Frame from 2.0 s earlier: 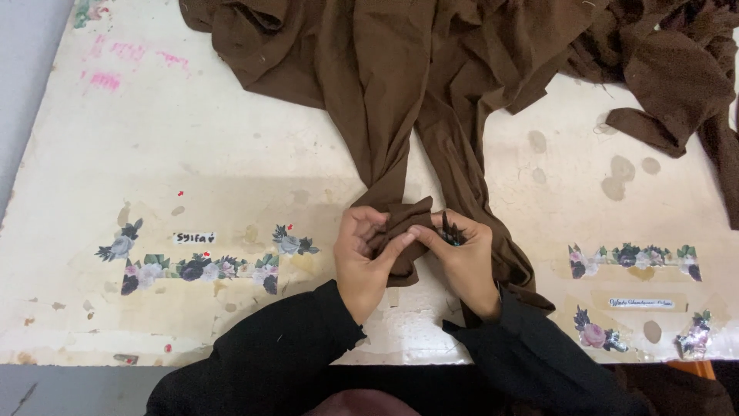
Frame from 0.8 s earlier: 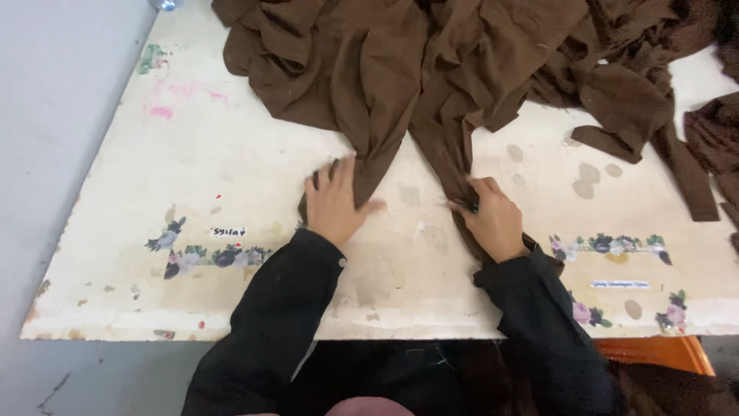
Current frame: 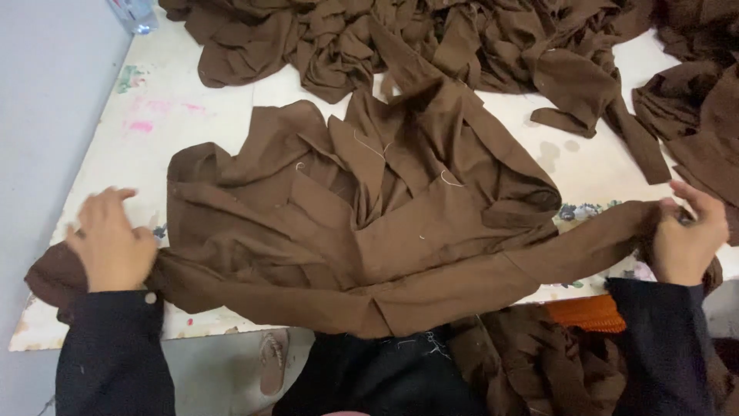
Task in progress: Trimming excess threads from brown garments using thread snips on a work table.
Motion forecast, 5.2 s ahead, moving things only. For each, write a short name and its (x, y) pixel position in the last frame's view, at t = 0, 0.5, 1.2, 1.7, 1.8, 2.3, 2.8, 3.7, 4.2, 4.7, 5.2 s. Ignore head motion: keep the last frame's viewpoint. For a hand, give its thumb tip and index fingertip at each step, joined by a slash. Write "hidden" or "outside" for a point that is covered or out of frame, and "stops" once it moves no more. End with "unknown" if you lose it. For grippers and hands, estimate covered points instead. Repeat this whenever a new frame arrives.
brown garment with long ties: (364, 220) (383, 222) (364, 197) (358, 191) (356, 190) (358, 172) (336, 174) stops
black and teal thread snips: (684, 213) (482, 182) (487, 164) (479, 177) (484, 175) (454, 144) (448, 154) (424, 177) (424, 172) (423, 181) (426, 174)
left hand: (133, 240)/(134, 198) (385, 200)/(368, 175) (428, 213)/(412, 197) (414, 236)/(389, 185) (398, 239)/(376, 197) (340, 113)/(340, 88) (397, 180)/(395, 188) stops
right hand: (672, 202)/(674, 185) (458, 181)/(460, 169) (467, 152)/(460, 161) (450, 175)/(457, 172) (456, 168)/(461, 168) (419, 141)/(422, 142) (433, 130)/(433, 144) (399, 178)/(400, 181) (395, 175)/(395, 177) (404, 182)/(404, 183) (401, 173)/(397, 175)

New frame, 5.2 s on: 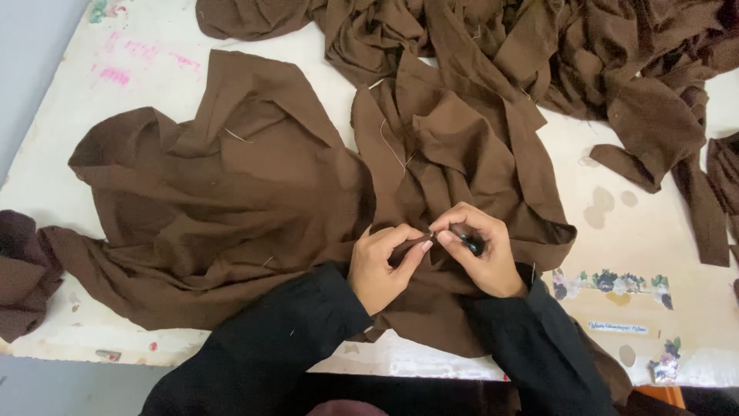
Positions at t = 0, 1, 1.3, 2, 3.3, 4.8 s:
brown garment with long ties: (358, 208) (362, 214) (362, 215) (362, 214) (442, 272) (436, 260)
black and teal thread snips: (470, 243) (494, 233) (529, 230) (594, 220) (677, 263) (630, 255)
left hand: (427, 239)/(424, 246) (433, 243)/(428, 247) (435, 245)/(429, 251) (434, 252)/(418, 266) (524, 173)/(479, 213) (499, 167)/(537, 163)
right hand: (437, 232)/(432, 233) (452, 235)/(446, 219) (510, 211)/(496, 230) (610, 194)/(618, 192) (553, 242)/(576, 207) (574, 181)/(571, 184)

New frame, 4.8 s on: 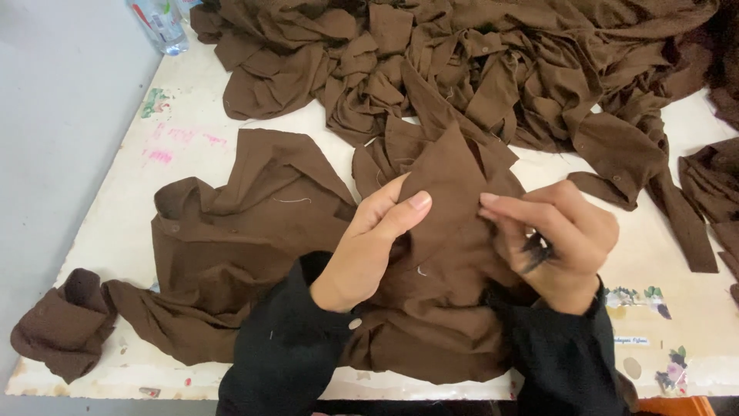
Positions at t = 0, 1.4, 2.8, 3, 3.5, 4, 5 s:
brown garment with long ties: (398, 266) (398, 273) (403, 292) (407, 291) (407, 292) (406, 291) (413, 290)
black and teal thread snips: (537, 248) (560, 222) (596, 247) (586, 248) (599, 252) (574, 243) (583, 260)
left hand: (426, 194)/(457, 189) (408, 202)/(440, 186) (434, 209)/(467, 211) (440, 216)/(477, 212) (444, 216)/(482, 213) (446, 218)/(483, 215) (444, 202)/(462, 196)
right hand: (491, 200)/(489, 202) (513, 183)/(512, 197) (561, 247)/(559, 222) (545, 240)/(553, 222) (567, 245)/(562, 232) (540, 233)/(545, 227) (515, 243)/(524, 227)

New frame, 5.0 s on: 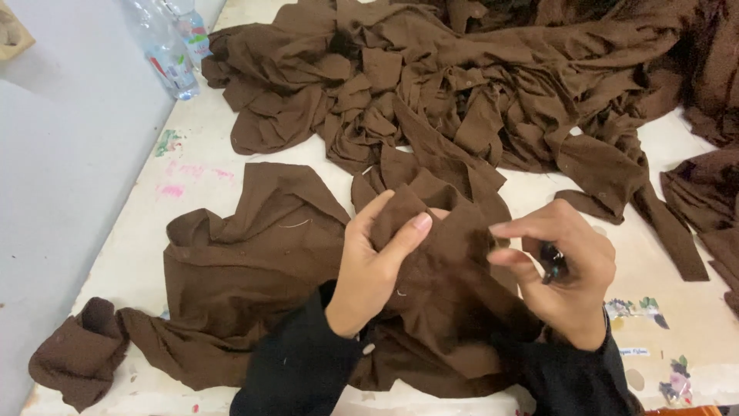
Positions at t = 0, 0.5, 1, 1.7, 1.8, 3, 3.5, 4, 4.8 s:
brown garment with long ties: (404, 295) (418, 302) (414, 297) (413, 303) (412, 303) (406, 300) (409, 301) (355, 273) (336, 277)
black and teal thread snips: (551, 261) (526, 263) (512, 271) (532, 251) (507, 259) (537, 241) (548, 235) (553, 291) (488, 244)
left hand: (427, 215)/(442, 210) (451, 229)/(427, 255) (433, 226)/(407, 252) (442, 219)/(433, 226) (445, 224)/(436, 230) (414, 221)/(430, 220) (426, 223)/(405, 221) (459, 245)/(429, 257) (443, 228)/(448, 232)
right hand: (491, 250)/(500, 235) (477, 251)/(479, 261) (474, 236)/(473, 226) (481, 226)/(480, 214) (476, 223)/(475, 219) (502, 244)/(520, 220) (508, 245)/(534, 205) (505, 271)/(498, 284) (454, 239)/(469, 216)

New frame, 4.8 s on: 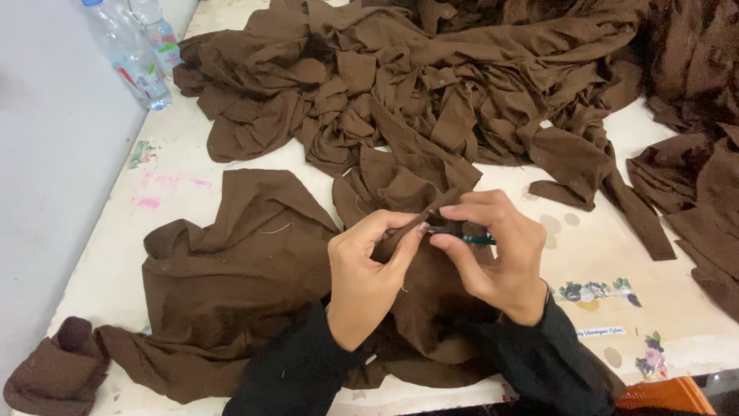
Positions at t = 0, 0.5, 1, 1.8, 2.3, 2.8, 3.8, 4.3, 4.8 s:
brown garment with long ties: (318, 277) (319, 278) (380, 294) (364, 282) (377, 290) (371, 289) (337, 283) (335, 290) (349, 286)
black and teal thread snips: (465, 236) (468, 233) (489, 210) (523, 264) (490, 228) (443, 270) (462, 304) (536, 266) (527, 277)
left hand: (421, 223)/(425, 226) (424, 225)/(428, 229) (421, 230)/(417, 223) (394, 200)/(405, 194) (415, 213)/(424, 195) (395, 203)/(402, 204) (435, 243)/(424, 233) (456, 259)/(440, 234) (484, 285)/(473, 263)
right hand: (432, 232)/(445, 209) (437, 223)/(441, 215) (445, 198)/(462, 206) (495, 276)/(485, 281) (447, 219)/(451, 232) (400, 259)/(409, 261) (440, 274)/(449, 276) (513, 238)/(505, 215) (516, 261)/(483, 221)

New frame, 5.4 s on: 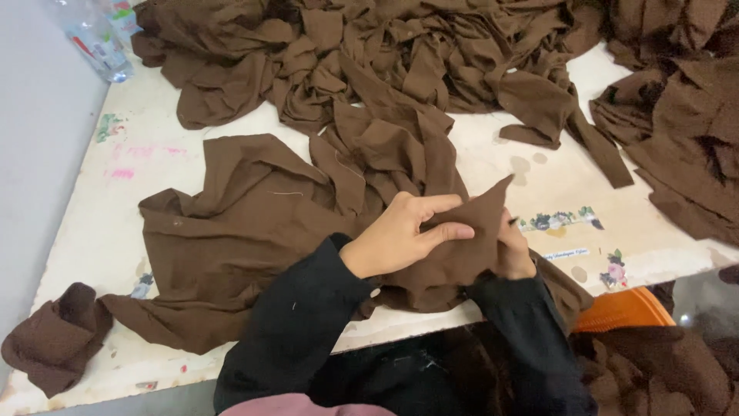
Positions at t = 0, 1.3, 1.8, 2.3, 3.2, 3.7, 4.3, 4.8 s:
brown garment with long ties: (341, 214) (337, 219) (354, 231) (355, 234) (346, 246) (334, 250) (347, 233) (347, 231)
black and teal thread snips: hidden (403, 246) (431, 245) (441, 246) (454, 237) (458, 227) (460, 226) (467, 227)
left hand: (469, 225)/(466, 222) (349, 229)/(328, 231) (330, 248)/(311, 242) (323, 234)/(306, 221) (374, 285)/(339, 238) (315, 297)/(279, 261) (360, 260)/(357, 240) (393, 266)/(382, 264)
right hand: (502, 208)/(465, 199) (391, 246)/(389, 232) (418, 244)/(417, 230) (431, 246)/(428, 232) (447, 231)/(450, 216) (465, 228)/(459, 210) (458, 225)/(459, 209) (459, 220)/(458, 212)

